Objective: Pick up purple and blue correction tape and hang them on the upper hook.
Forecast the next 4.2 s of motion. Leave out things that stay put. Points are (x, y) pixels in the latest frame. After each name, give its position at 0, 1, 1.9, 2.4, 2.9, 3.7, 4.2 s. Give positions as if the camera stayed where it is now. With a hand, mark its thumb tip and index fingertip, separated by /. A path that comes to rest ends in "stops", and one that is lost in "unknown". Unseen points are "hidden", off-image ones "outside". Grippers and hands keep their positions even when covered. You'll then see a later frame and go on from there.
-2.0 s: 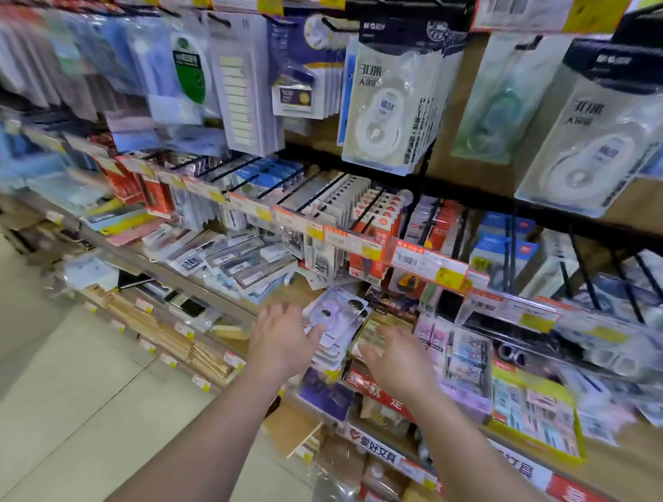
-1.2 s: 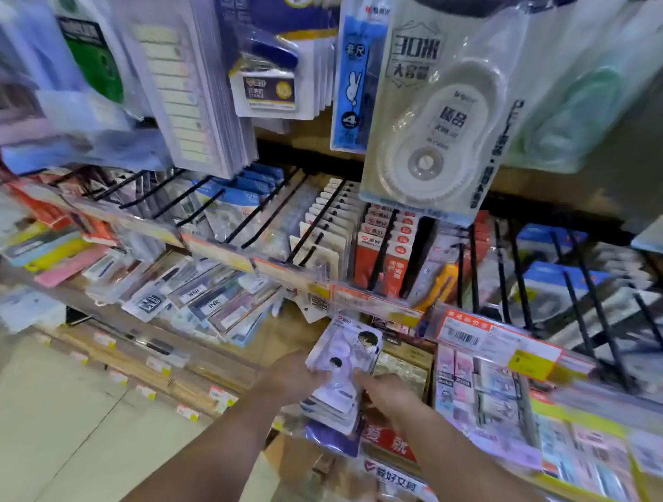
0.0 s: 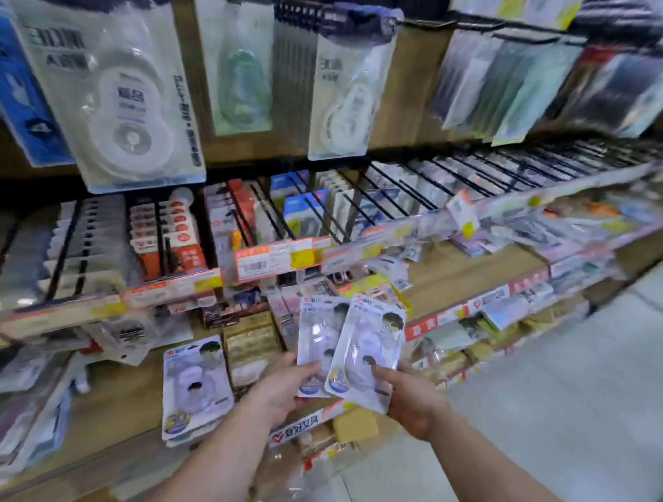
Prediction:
purple correction tape pack: (366, 353) outside (612, 161) (643, 129) (653, 100) (606, 97) (564, 88)
purple correction tape pack: (320, 346) outside (618, 148) (662, 135) outside (650, 133) (640, 129)
left hand: (321, 366)/(322, 364) (624, 268)/(597, 262) (580, 168)/(564, 169) (611, 155)/(603, 155) (618, 147)/(604, 149) (606, 152)/(588, 152) (605, 147)/(573, 148)
right hand: (365, 371)/(366, 362) outside (619, 172)/(612, 162) (654, 139)/(642, 133) outside/(662, 105) (618, 109)/(610, 112) (574, 102)/(571, 112)

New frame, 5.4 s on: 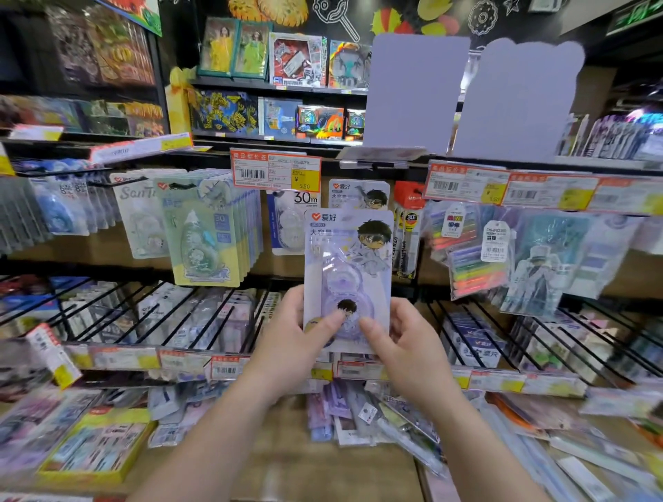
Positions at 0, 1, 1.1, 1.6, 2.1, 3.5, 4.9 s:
purple correction tape pack: (348, 279) (358, 235) stops
left hand: (342, 309)/(334, 288) (344, 267)/(324, 278) (343, 263)/(322, 274) (323, 296)/(298, 290) (22, 412)/(20, 400) outside outside
right hand: (359, 316)/(364, 307) (361, 267)/(377, 279) (361, 264)/(373, 275) (352, 293)/(373, 287) (40, 421)/(103, 381) outside outside

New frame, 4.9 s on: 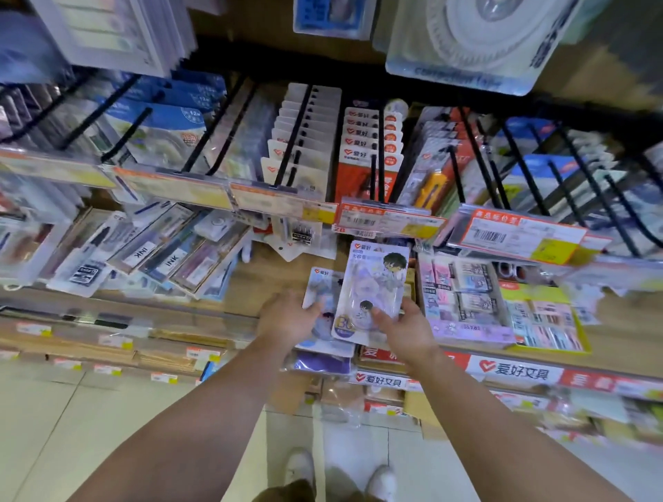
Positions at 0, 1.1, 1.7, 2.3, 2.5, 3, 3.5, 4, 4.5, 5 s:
purple correction tape pack: (371, 293) (537, 408) outside outside outside outside outside outside outside outside
blue correction tape pack: (324, 311) (449, 374) outside outside outside outside outside outside outside outside
left hand: (324, 300)/(307, 310) (448, 396)/(433, 376) outside outside outside outside outside outside outside outside
right hand: (371, 306)/(382, 304) (528, 421)/(533, 408) outside outside outside outside outside outside outside outside

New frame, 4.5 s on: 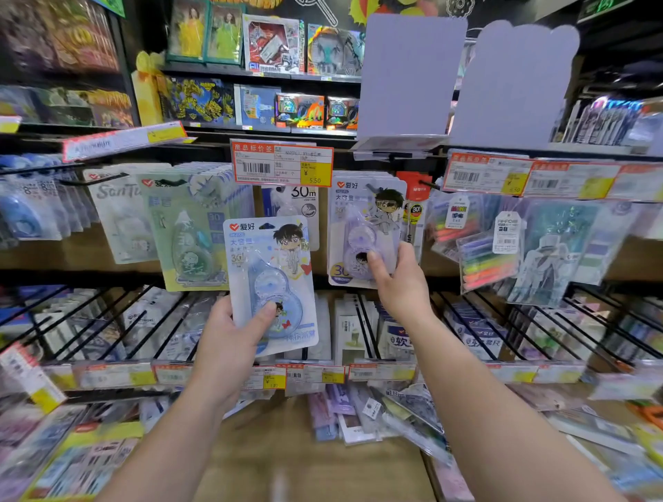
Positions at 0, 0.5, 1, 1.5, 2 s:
purple correction tape pack: (366, 232) (364, 225) (373, 210) hidden hidden
blue correction tape pack: (271, 286) (284, 288) (337, 281) (373, 251) (372, 248)
left hand: (270, 300)/(263, 294) (284, 305)/(275, 295) (337, 301)/(324, 287) (370, 271)/(352, 260) (369, 265)/(354, 261)
right hand: (372, 249)/(383, 253) (373, 249)/(397, 242) (363, 300)/(359, 302) (392, 277)/(389, 281) (389, 268)/(388, 275)

